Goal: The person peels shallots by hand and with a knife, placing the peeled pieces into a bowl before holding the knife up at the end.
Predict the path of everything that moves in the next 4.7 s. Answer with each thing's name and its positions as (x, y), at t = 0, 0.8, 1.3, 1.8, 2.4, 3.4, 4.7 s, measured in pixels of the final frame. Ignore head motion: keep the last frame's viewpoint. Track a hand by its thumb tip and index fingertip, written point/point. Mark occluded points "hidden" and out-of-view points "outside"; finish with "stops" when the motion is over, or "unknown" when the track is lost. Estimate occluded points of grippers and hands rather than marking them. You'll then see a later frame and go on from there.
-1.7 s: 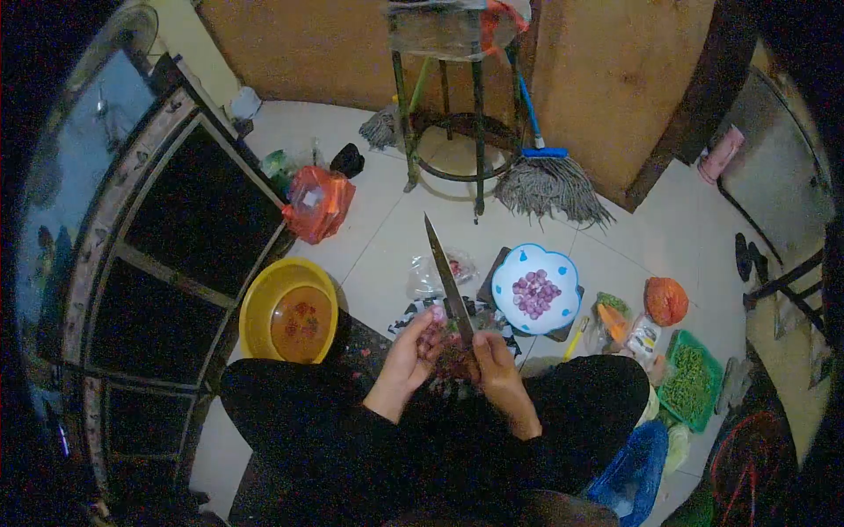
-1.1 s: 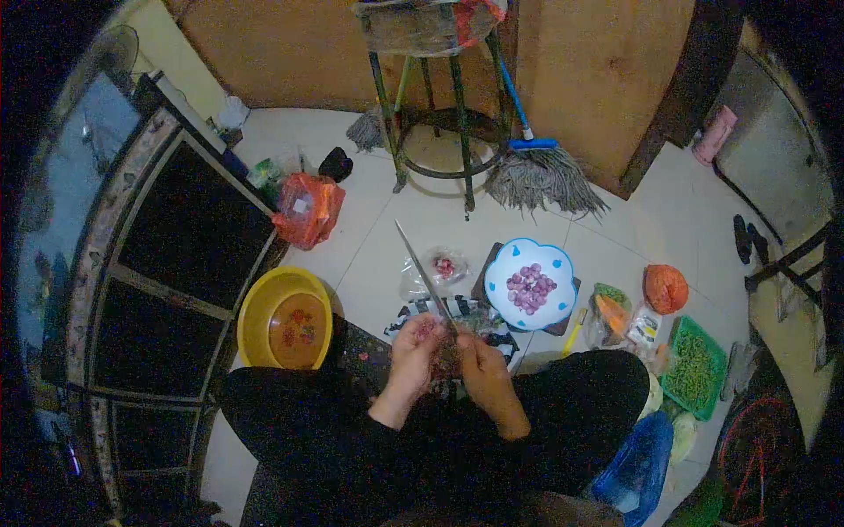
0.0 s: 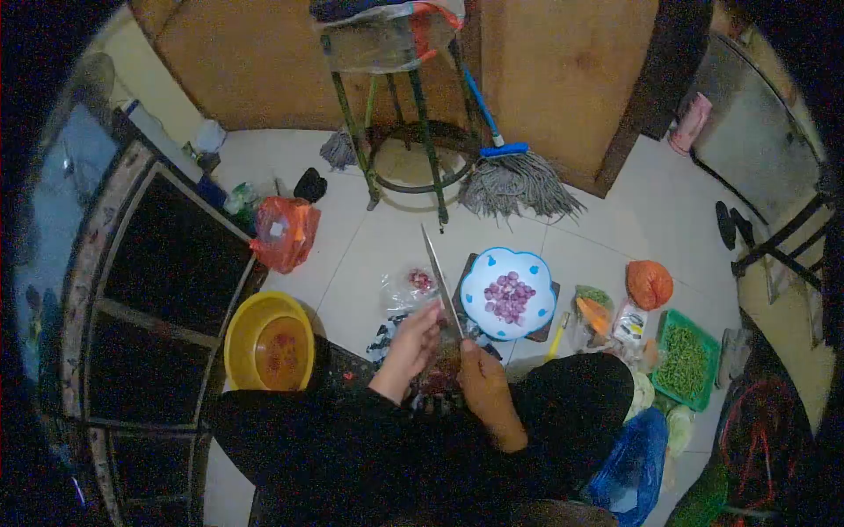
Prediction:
large kitchen knife: (447, 295) (402, 309) (400, 312) (416, 305) (387, 314) (378, 322) (392, 317)
small purple shallot: (439, 311) (410, 353) (409, 361) (411, 359) (404, 357) (410, 367) (403, 368)
left hand: (434, 311)/(441, 307) (409, 357)/(408, 348) (409, 368)/(408, 357) (400, 357)/(407, 346) (403, 364)/(405, 352) (404, 370)/(405, 360) (401, 371)/(404, 361)
right hand: (467, 346)/(460, 364) (437, 372)/(421, 363) (438, 369)/(436, 396) (443, 364)/(442, 391) (422, 374)/(414, 358) (421, 379)/(419, 368) (432, 373)/(428, 389)

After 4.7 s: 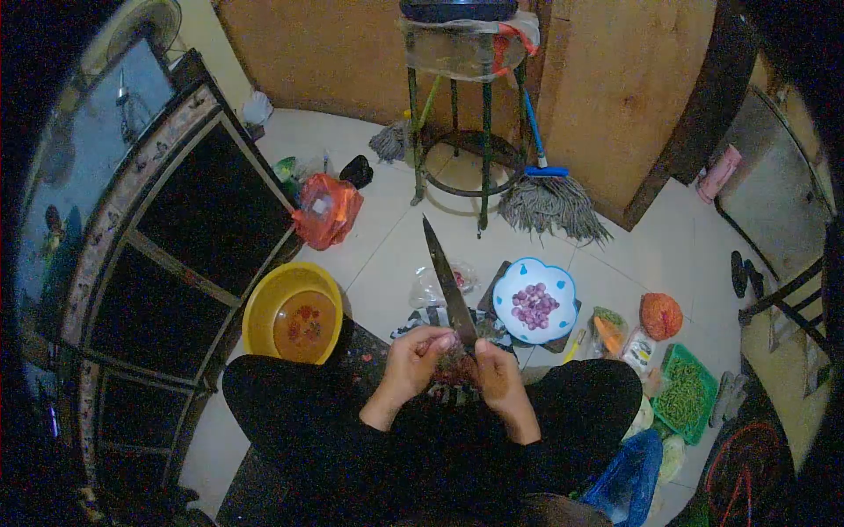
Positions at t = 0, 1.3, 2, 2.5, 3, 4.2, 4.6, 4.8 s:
right hand: (479, 346)/(469, 363) (471, 349)/(460, 344) (471, 347)/(467, 353) (472, 350)/(461, 344) (475, 346)/(466, 363) (467, 350)/(457, 359) (474, 346)/(465, 365) (474, 348)/(463, 367)

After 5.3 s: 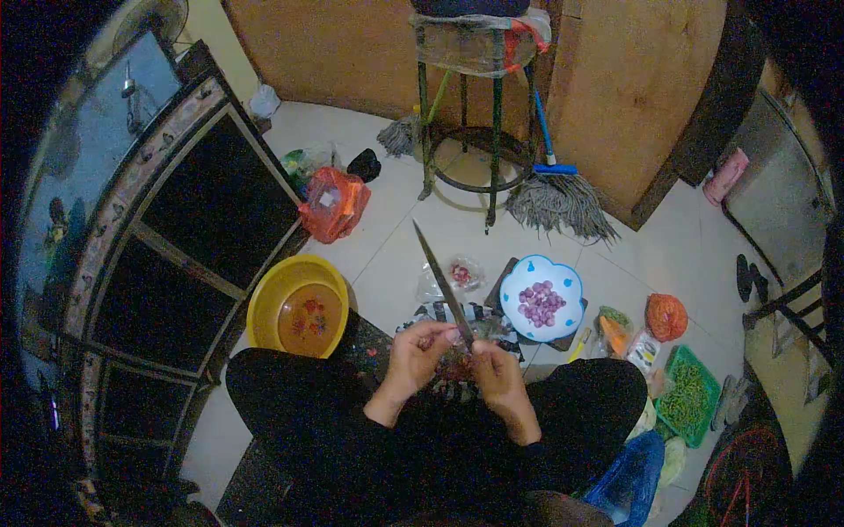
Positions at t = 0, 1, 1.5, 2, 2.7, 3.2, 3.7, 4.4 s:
large kitchen knife: (448, 294) (449, 289) (455, 285) (464, 284) (434, 295) (460, 288) (458, 290) (468, 286)
small purple shallot: (455, 336) (456, 326) (454, 328) (456, 330) (448, 330) (456, 332) (458, 334) (477, 308)
left hand: (451, 336)/(453, 331) (449, 331)/(454, 321) (443, 326)/(456, 321) (446, 326)/(456, 329) (440, 325)/(451, 328) (452, 333)/(462, 331) (458, 333)/(462, 326) (483, 308)/(479, 303)
right hand: (477, 346)/(469, 355) (479, 346)/(465, 347) (482, 341)/(471, 330) (485, 339)/(475, 337) (467, 348)/(464, 326) (483, 341)/(474, 356) (484, 341)/(470, 348) (494, 346)/(490, 342)

